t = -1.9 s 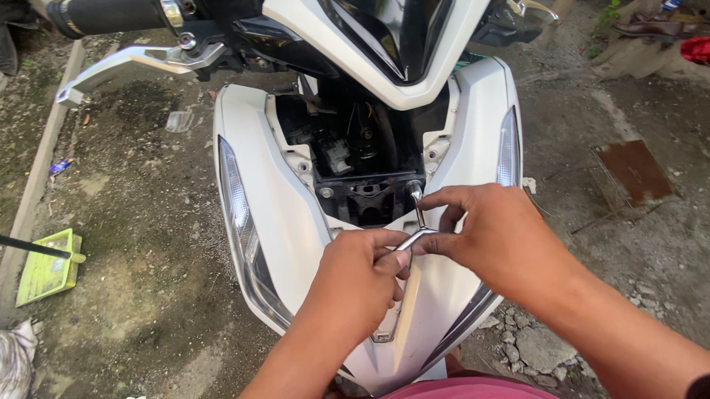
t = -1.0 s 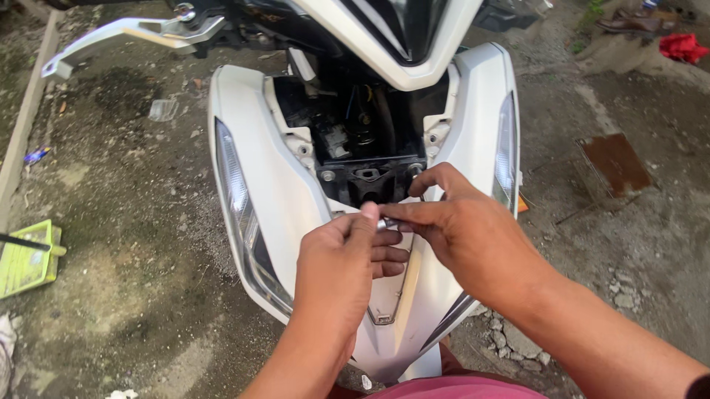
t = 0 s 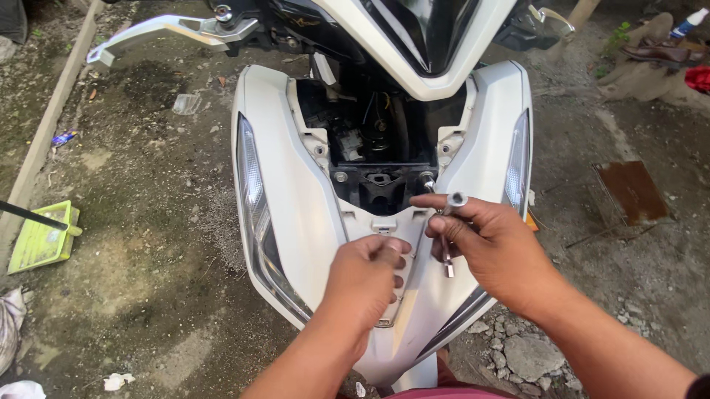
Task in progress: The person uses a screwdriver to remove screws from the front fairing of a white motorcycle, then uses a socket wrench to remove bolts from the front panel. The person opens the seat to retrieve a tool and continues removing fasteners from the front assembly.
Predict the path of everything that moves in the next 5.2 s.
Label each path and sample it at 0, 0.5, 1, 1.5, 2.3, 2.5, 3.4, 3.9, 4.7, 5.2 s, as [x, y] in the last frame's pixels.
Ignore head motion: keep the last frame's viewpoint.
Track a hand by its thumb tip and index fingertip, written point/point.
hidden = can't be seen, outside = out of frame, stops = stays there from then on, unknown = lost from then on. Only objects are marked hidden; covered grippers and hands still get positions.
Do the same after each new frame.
chrome Y-shaped socket wrench: [446, 219] [435, 221] [439, 217] [442, 222] [438, 213] [437, 219] [433, 218] [432, 221] [424, 215] [436, 211]
left hand: [400, 242]/[413, 252] [415, 254]/[414, 255] [437, 257]/[422, 258] [426, 232]/[418, 226] [429, 246]/[423, 247] [419, 214]/[431, 221] [433, 245]/[430, 240] [405, 209]/[439, 229] [419, 210]/[432, 221] [411, 201]/[430, 212]
right hand: [428, 221]/[414, 209] [451, 208]/[444, 187] [446, 202]/[427, 214] [440, 193]/[443, 213] [449, 224]/[434, 208] [429, 223]/[415, 200] [420, 227]/[412, 204] [457, 247]/[453, 226] [478, 208]/[455, 186] [465, 228]/[441, 209]

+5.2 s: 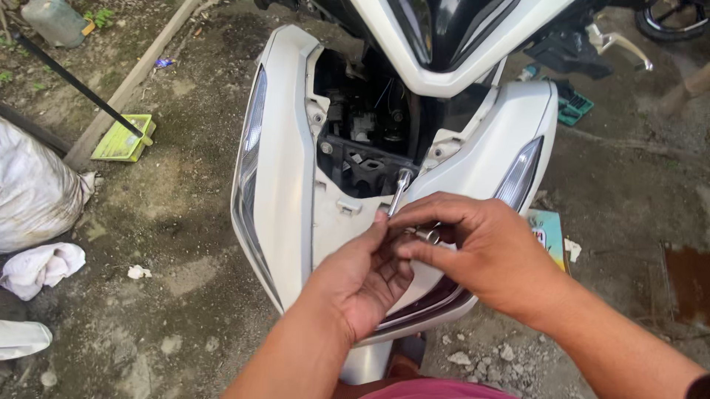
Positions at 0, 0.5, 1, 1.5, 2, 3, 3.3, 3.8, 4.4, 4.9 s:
chrome Y-shaped socket wrench: [394, 225] [387, 226] [388, 222] [396, 216] [385, 216] [378, 217] [387, 217] [384, 219] [385, 212] [396, 220]
left hand: [379, 208]/[396, 225] [390, 222]/[392, 232] [383, 216]/[359, 232] [407, 223]/[400, 214] [376, 210]/[350, 220] [375, 234]/[355, 221] [409, 219]/[390, 211] [365, 230]/[368, 228] [385, 207]/[390, 224] [399, 253]/[347, 233]
right hand: [407, 251]/[393, 225] [415, 215]/[395, 168] [414, 171]/[387, 145] [422, 182]/[401, 173] [418, 183]/[390, 177] [411, 182]/[389, 177] [413, 180]/[395, 176] [416, 185]/[402, 184] [420, 180]/[401, 178] [423, 178]/[404, 180]

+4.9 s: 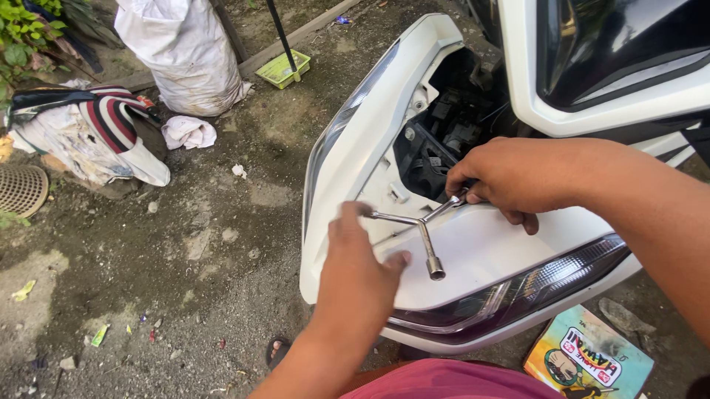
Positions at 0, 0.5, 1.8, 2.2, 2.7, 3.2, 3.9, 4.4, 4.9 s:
chrome Y-shaped socket wrench: [422, 223] [412, 213] [417, 223] [418, 213] [421, 209] [432, 204] [418, 216] [416, 210] [422, 213]
left hand: [406, 251]/[371, 209] [419, 204]/[417, 223] [393, 206]/[397, 239] [407, 232]/[413, 206] [400, 204]/[387, 206] [431, 211]/[420, 216] [423, 236]/[419, 211] [402, 192]/[421, 215] [418, 221]/[417, 216]
right hand: [469, 199]/[455, 195] [466, 202]/[449, 194] [454, 210]/[451, 204] [466, 204]/[461, 201] [464, 204]/[460, 200] [474, 206]/[467, 201] [464, 197]/[458, 199] stops

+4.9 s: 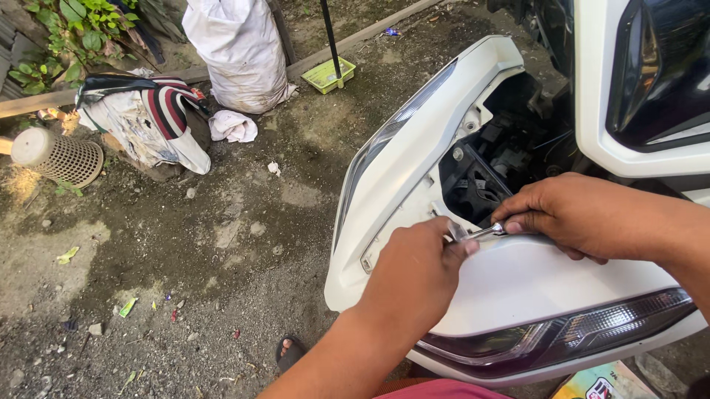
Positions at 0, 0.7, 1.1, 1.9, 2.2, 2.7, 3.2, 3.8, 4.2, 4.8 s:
left hand: [462, 247]/[461, 242] [466, 265]/[452, 216] [459, 222]/[471, 239] [472, 238]/[465, 238] [448, 225]/[471, 248] [475, 240]/[465, 237] [449, 230]/[471, 257] [461, 234]/[464, 242] [446, 244]/[451, 274] [451, 221]/[463, 239]

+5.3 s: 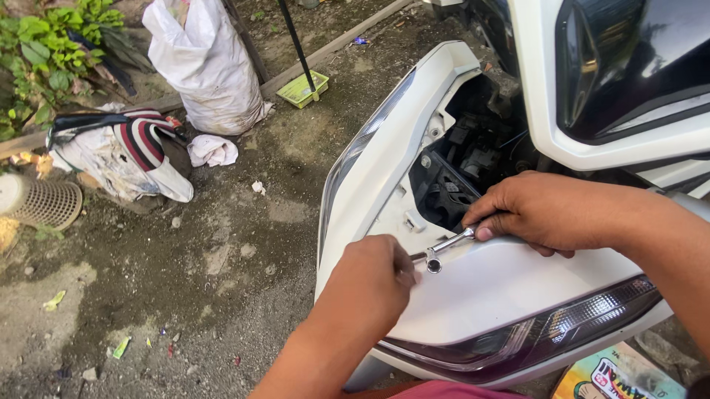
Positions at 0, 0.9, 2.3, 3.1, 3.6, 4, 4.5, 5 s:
chrome Y-shaped socket wrench: [430, 252] [432, 243] [402, 246] [379, 212] [382, 185] [380, 186] [380, 192] [383, 178]
small silver bolt: hidden hidden [468, 208] [502, 209] hidden hidden hidden hidden
left hand: [417, 266]/[401, 264] [421, 234]/[431, 271] [393, 228]/[410, 242] [384, 208]/[387, 210] [393, 183]/[387, 181] [390, 180]/[390, 180] [380, 178]/[390, 185] [377, 189]/[355, 175]
right hand: [477, 236]/[467, 231] [474, 234]/[463, 226] [460, 225]/[452, 205] [509, 165]/[495, 186] [476, 164]/[473, 193] [461, 150]/[462, 179] [414, 185]/[407, 155] [412, 175]/[410, 161]

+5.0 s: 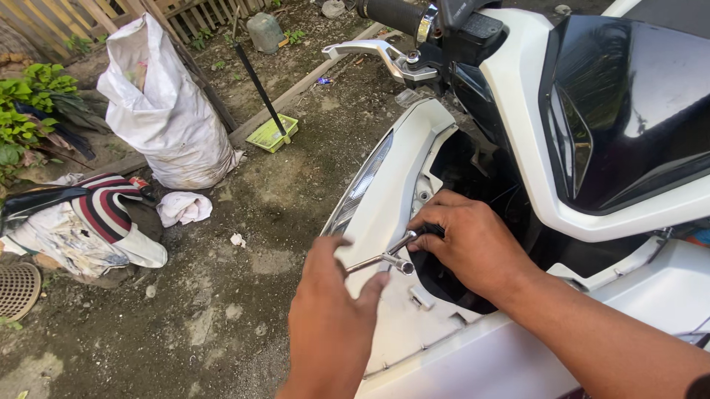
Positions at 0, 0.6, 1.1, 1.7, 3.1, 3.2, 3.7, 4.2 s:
left hand: [382, 275]/[354, 258] [372, 234]/[389, 250] [388, 252]/[383, 248] [381, 269]/[368, 244] [370, 228]/[385, 247] [366, 241]/[376, 270] [395, 250]/[383, 244] [374, 234]/[386, 248]

